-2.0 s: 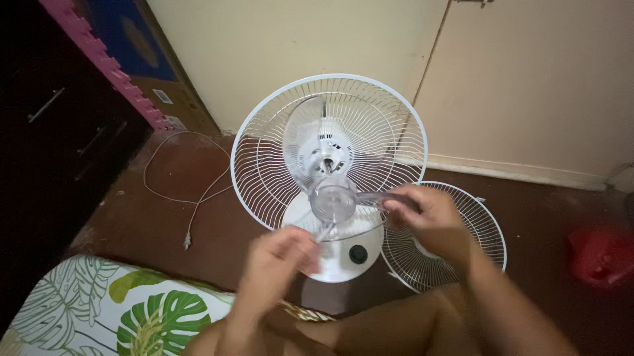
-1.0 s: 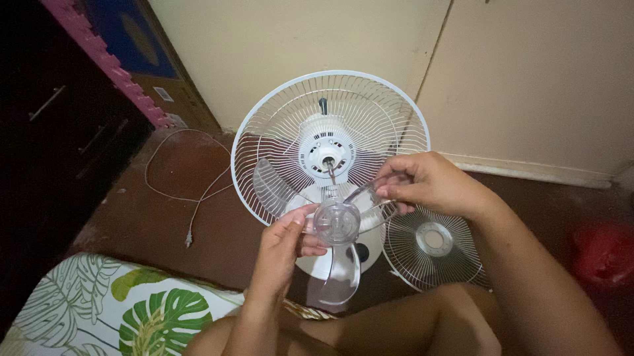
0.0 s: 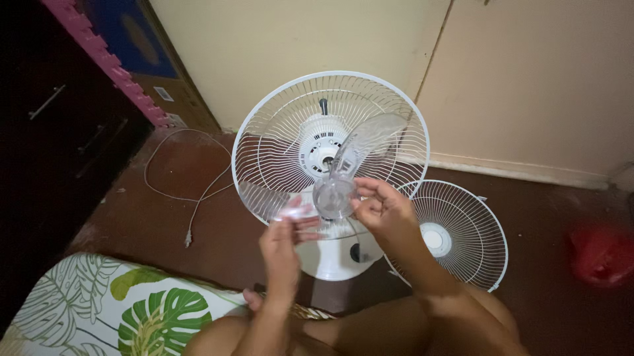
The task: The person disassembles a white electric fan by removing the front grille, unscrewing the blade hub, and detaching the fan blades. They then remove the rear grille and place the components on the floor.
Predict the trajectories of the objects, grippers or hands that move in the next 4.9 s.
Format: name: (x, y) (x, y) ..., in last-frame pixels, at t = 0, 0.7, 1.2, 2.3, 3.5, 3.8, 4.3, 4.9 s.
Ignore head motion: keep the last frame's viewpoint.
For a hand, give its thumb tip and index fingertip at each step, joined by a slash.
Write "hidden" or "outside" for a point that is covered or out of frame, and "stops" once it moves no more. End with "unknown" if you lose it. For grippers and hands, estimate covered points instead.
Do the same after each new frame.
clear plastic fan blade: (335, 197) (333, 186) (332, 180) (330, 171) stops
left hand: (287, 217)/(301, 203) (267, 202)/(261, 188) (265, 205)/(265, 188) (267, 203)/(267, 188) (269, 187)/(268, 184) stops
right hand: (353, 206)/(353, 185) (352, 192)/(350, 174) (348, 186)/(349, 167) (343, 176)/(350, 162) (341, 266)/(341, 264) (342, 265)/(340, 256) (357, 254)/(356, 250) (341, 268)/(342, 265)

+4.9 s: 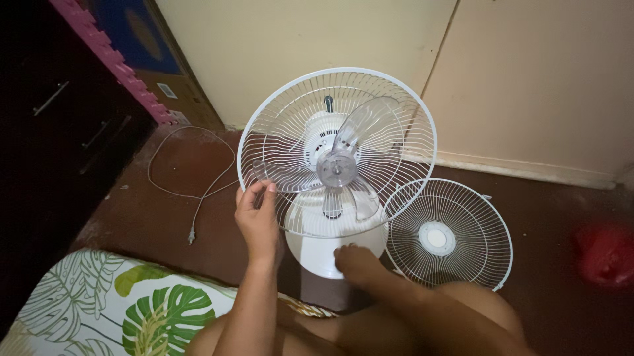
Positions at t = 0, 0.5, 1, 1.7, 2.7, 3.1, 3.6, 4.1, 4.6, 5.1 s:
black round blade cap: hidden (339, 203) (337, 174) stops
right hand: (344, 267)/(345, 264) (339, 215)/(349, 208) (333, 188)/(345, 178) (332, 188)/(341, 164) (334, 193)/(348, 164) (345, 193)/(331, 177) (336, 190)/(345, 166) (336, 195)/(339, 164) (342, 191)/(333, 180) (333, 190)/(345, 167)

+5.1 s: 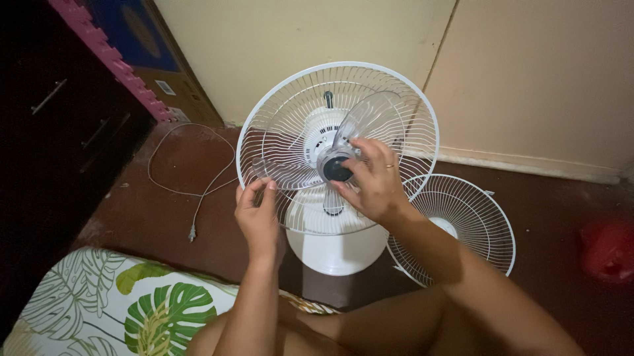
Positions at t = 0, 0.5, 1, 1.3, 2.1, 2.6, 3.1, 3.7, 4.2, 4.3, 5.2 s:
right hand: (333, 186)/(344, 163) (345, 190)/(333, 173) (338, 186)/(338, 167) (337, 185)/(329, 178) (342, 183)/(331, 172) (332, 185)/(349, 166) (343, 184)/(336, 168) (337, 186)/(340, 165) (340, 190)/(337, 170) (351, 188)/(359, 154) (413, 178)/(411, 174)

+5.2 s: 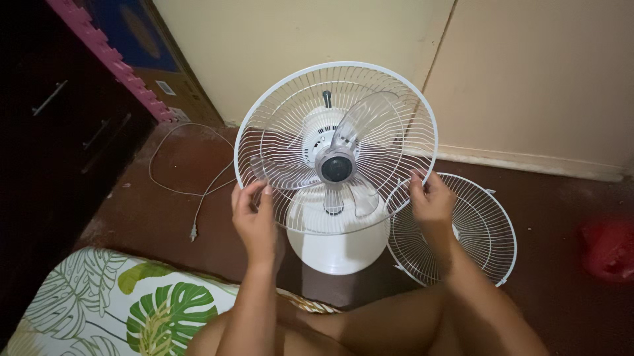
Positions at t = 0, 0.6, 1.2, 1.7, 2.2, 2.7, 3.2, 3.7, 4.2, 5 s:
white front fan grille: (455, 231) (455, 231) (455, 231) (451, 232) (452, 230) (459, 206) (511, 226) (524, 219) (428, 203) (361, 218)
left hand: (268, 191)/(267, 186) (264, 199)/(265, 186) (263, 197)/(264, 185) (263, 196)/(265, 183) (263, 196)/(268, 185) (263, 196)/(268, 184) (264, 194)/(267, 183) (263, 194)/(268, 185) (257, 192)/(266, 184) (245, 202)/(251, 189)
right hand: (414, 177)/(412, 172) (415, 180)/(411, 177) (470, 216)/(472, 212) (461, 272)/(464, 270) (470, 279)/(476, 279) (509, 227)/(510, 230) (582, 198)/(566, 209) (580, 135)/(568, 157) (522, 131)/(507, 152) (442, 138)/(429, 154)

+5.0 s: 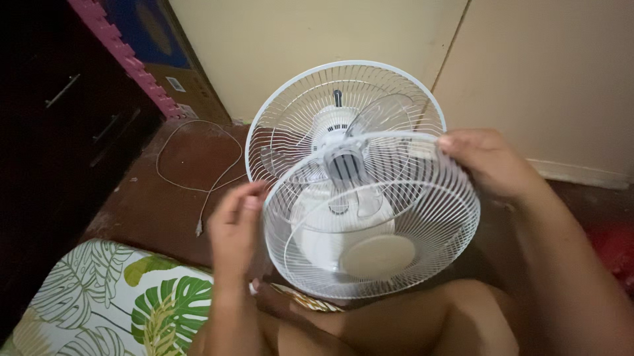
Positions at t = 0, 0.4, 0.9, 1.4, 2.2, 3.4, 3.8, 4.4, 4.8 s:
white front fan grille: (371, 216) (362, 218) (344, 175) (347, 157) (342, 163) (344, 159) stops
left hand: (253, 201)/(259, 188) (260, 204)/(276, 211) (228, 199)/(250, 189) (239, 199)/(253, 191) (241, 202)/(254, 191) (281, 201)/(251, 185) (286, 202)/(251, 182) stops
right hand: (449, 143)/(435, 158) (407, 143)/(402, 161) (485, 179)/(496, 153) (430, 163)/(456, 131) (418, 150)/(439, 118) (414, 156)/(454, 125) (431, 161)/(452, 144) (433, 163)/(438, 148) (433, 162)/(437, 152)

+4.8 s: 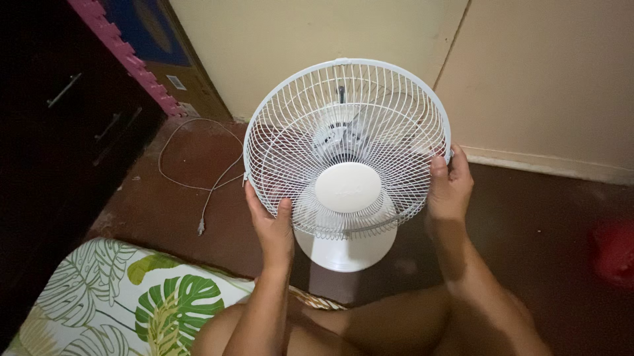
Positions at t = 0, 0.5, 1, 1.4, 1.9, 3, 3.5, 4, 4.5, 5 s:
left hand: (289, 197)/(252, 177) (288, 197)/(257, 176) (288, 198)/(231, 184) (289, 197)/(240, 176) (289, 197)/(248, 176) (320, 227)/(333, 230) (314, 228)/(340, 224) (315, 230)/(339, 223) (274, 209)/(272, 203) (263, 179)/(246, 161)
right hand: (438, 157)/(441, 146) (418, 122)/(453, 69) (371, 124)/(401, 59) (372, 124)/(401, 61) (370, 125)/(401, 63) (368, 125)/(397, 65) (366, 130)/(394, 71) (366, 128)/(396, 69) (369, 127)/(399, 66) (400, 122)/(427, 79)

